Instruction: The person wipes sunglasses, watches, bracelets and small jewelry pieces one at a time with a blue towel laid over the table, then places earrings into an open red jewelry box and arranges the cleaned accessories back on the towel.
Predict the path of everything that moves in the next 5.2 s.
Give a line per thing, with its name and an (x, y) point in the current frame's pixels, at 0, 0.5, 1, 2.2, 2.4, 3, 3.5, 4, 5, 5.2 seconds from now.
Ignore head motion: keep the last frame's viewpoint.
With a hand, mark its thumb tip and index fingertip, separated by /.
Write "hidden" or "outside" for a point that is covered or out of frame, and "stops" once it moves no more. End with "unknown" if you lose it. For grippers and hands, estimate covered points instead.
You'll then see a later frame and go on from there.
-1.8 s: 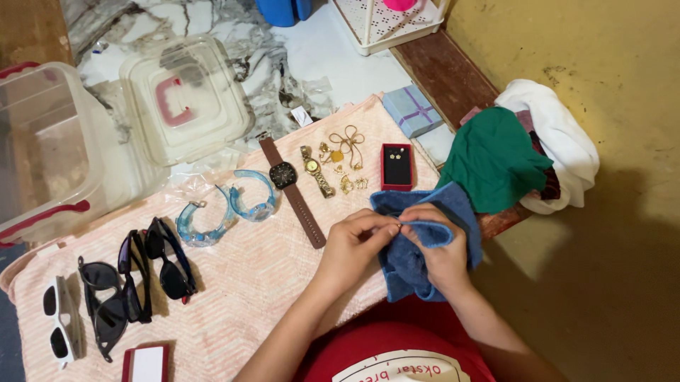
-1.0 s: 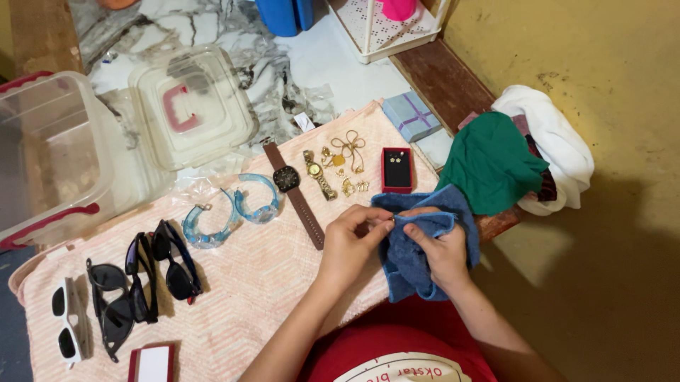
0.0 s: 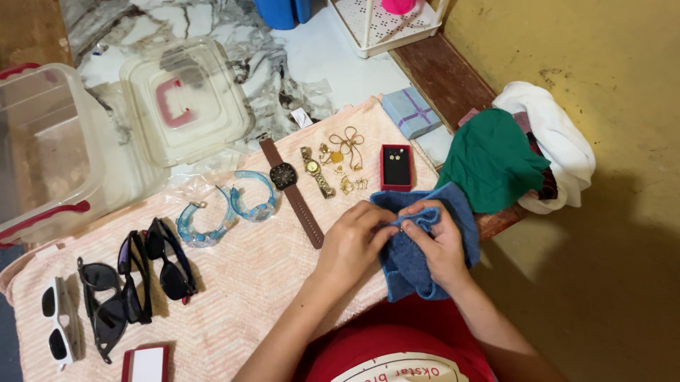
blue towel: (422, 244) (422, 246) (426, 247) (421, 246) (421, 245) (426, 244) (499, 252) (481, 255) (458, 253) (454, 250)
red jewelry box with black insert: (396, 167) (396, 167) (396, 167) (396, 167) (396, 167) (407, 166) (482, 166) (481, 175) (467, 176) (461, 169)
small gold stud earring: hidden hidden hidden (407, 164) (409, 164) (413, 162) (498, 175) (477, 214) (465, 214) (461, 206)
left hand: (395, 231)/(392, 220) (396, 231)/(392, 223) (403, 221)/(401, 214) (403, 168)/(402, 160) (404, 168)/(402, 162) (407, 209)/(410, 140) (477, 222)/(484, 141) (476, 229)/(477, 145) (463, 232)/(464, 145) (460, 222)/(455, 139)
right hand: (406, 225)/(411, 212) (406, 222)/(409, 211) (410, 226)/(411, 218) (446, 206)/(450, 199) (447, 206)/(449, 199) (461, 206)/(464, 199) (548, 203)/(550, 193) (516, 210)/(530, 192) (501, 192)/(513, 179) (494, 210)/(507, 197)

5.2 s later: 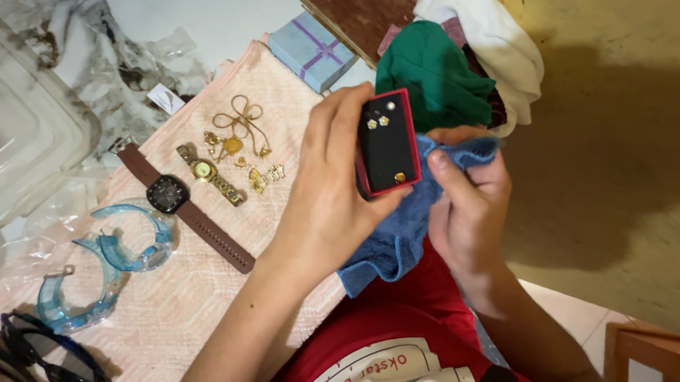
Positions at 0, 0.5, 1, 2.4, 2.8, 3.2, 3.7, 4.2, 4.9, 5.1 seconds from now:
blue towel: (404, 221) (406, 229) (396, 217) (378, 207) (379, 216) (370, 208) (366, 212) (360, 213) (357, 219) (356, 220)
red jewelry box with black insert: (387, 143) (401, 152) (387, 118) (348, 99) (370, 119) (299, 85) (306, 115) (295, 116) (260, 241) (267, 246)
small gold stud earring: (399, 177) (410, 187) (399, 152) (366, 129) (384, 153) (323, 110) (324, 133) (316, 131) (281, 256) (289, 261)
left hand: (403, 192)/(366, 86) (412, 202)/(383, 94) (400, 167)/(362, 62) (374, 150)/(333, 45) (386, 174)/(348, 58) (332, 124)/(264, 43) (332, 146)/(270, 88) (323, 150)/(255, 85) (291, 273)/(214, 225) (302, 277)/(221, 229)
right hand: (438, 158)/(449, 137) (444, 128)/(448, 113) (432, 116)/(424, 95) (400, 122)/(413, 99) (409, 92)/(411, 68) (416, 151)/(412, 132) (385, 159)/(385, 142) (372, 166)/(372, 155) stops

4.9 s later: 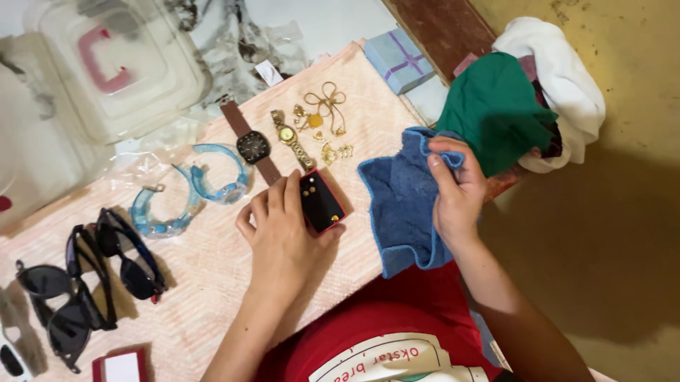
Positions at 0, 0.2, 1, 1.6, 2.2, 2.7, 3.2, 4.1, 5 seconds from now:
blue towel: (407, 204) (406, 205) (400, 201) (403, 207) (399, 203) (402, 208) (372, 262) (343, 330) (345, 326)
red jewelry box with black insert: (320, 202) (326, 206) (241, 284) (234, 277) stops
small gold stud earring: (335, 218) (342, 222) (264, 295) (264, 297) hidden hidden hidden hidden hidden
left hand: (339, 234)/(292, 173) (350, 238)/(299, 176) (279, 314)/(198, 256) (305, 147)/(308, 142) (330, 131)/(327, 134) (329, 121)/(331, 118) (308, 240)/(318, 213) (301, 308)/(298, 287) (305, 307)/(302, 280)
right hand: (430, 159)/(434, 151) (430, 160)/(433, 153) (421, 159)/(424, 147) (421, 163)/(426, 153) (419, 162)/(424, 153) (419, 163)/(424, 156) (351, 258)/(358, 253) (317, 326)/(313, 323) (323, 320)/(311, 322)

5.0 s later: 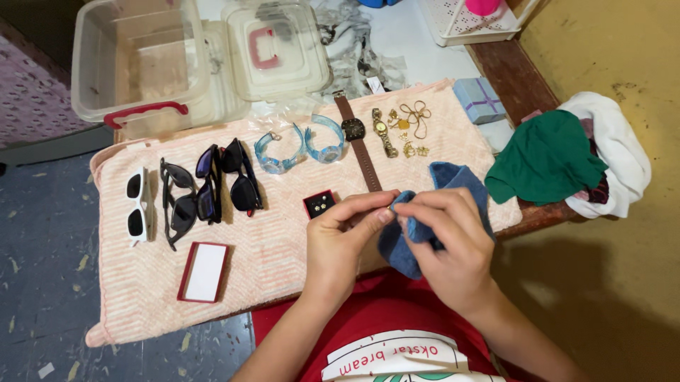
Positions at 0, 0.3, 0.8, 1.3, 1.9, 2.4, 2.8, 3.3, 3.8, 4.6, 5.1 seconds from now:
blue towel: (425, 221) (423, 225) (432, 219) (432, 218) (435, 222) (435, 222) (436, 219) (437, 219) (440, 221) (443, 221) (433, 225)
gold ring-shaped jewelry piece: (391, 208) (386, 201) (397, 204) (403, 203) (402, 209) (406, 213) (401, 205) (392, 204) (397, 205) (405, 207) (392, 209)
right hand: (405, 220)/(406, 204) (421, 207)/(421, 194) (413, 214)/(427, 186) (416, 209)/(433, 189) (417, 215)/(436, 204) (418, 224)/(430, 212) (414, 222)/(433, 215) (419, 218)/(443, 207) (407, 214)/(423, 208) (408, 226)/(418, 219) (443, 208)/(458, 194)

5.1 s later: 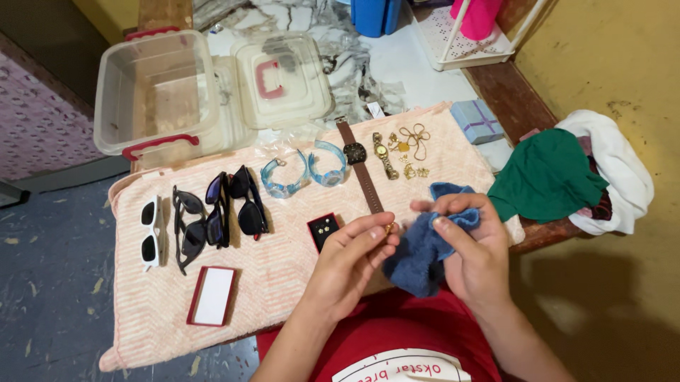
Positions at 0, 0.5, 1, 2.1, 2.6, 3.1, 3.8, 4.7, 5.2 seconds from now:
blue towel: (427, 242) (438, 240) (437, 241) (430, 239) (430, 239) (432, 240) (431, 241) (443, 232) (443, 232)
gold ring-shaped jewelry piece: (388, 227) (390, 228) (394, 231) (389, 229) (392, 227) (388, 232) (384, 233) (309, 218) (322, 227)
left hand: (377, 231)/(391, 218) (378, 231)/(390, 225) (382, 233)/(394, 230) (380, 235)/(383, 220) (388, 240)/(380, 219) (386, 243)/(377, 223) (383, 244)/(375, 222) (307, 227)/(301, 215) (325, 240)/(327, 224)
right hand: (437, 226)/(450, 211) (408, 236)/(409, 221) (408, 238)/(412, 227) (404, 233)/(414, 218) (408, 232)/(418, 215) (399, 234)/(408, 223) (395, 237)/(405, 228) (390, 228)/(394, 215) (388, 229)/(393, 217)

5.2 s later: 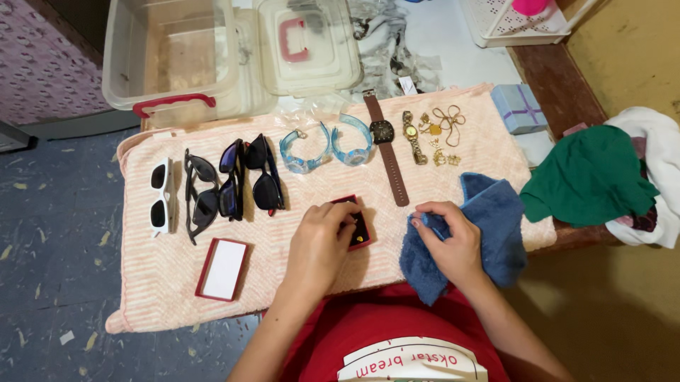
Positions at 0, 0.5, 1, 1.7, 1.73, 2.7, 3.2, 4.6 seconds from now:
blue towel: (476, 229) (476, 229) (467, 231) (479, 228) (480, 228) (479, 230) (477, 237) (475, 246)
gold ring-shaped jewelry piece: (347, 212) (359, 222) hidden hidden hidden (357, 226) hidden hidden
tiny gold earring: (435, 143) (435, 143) (435, 143) hidden hidden hidden (426, 211) (411, 218)
left hand: (349, 226)/(353, 210) (352, 227)/(355, 206) (365, 198)/(366, 192) (443, 153)/(448, 145) (443, 149)/(447, 143) (433, 146)/(433, 144) (425, 210)/(423, 203) (403, 224)/(406, 211)
right hand: (416, 220)/(423, 208) (418, 219)/(424, 208) (443, 219)/(451, 213) (445, 215)/(455, 209) (445, 216)/(455, 209) (449, 216)/(457, 209) (439, 208)/(452, 198) (424, 230)/(430, 216)

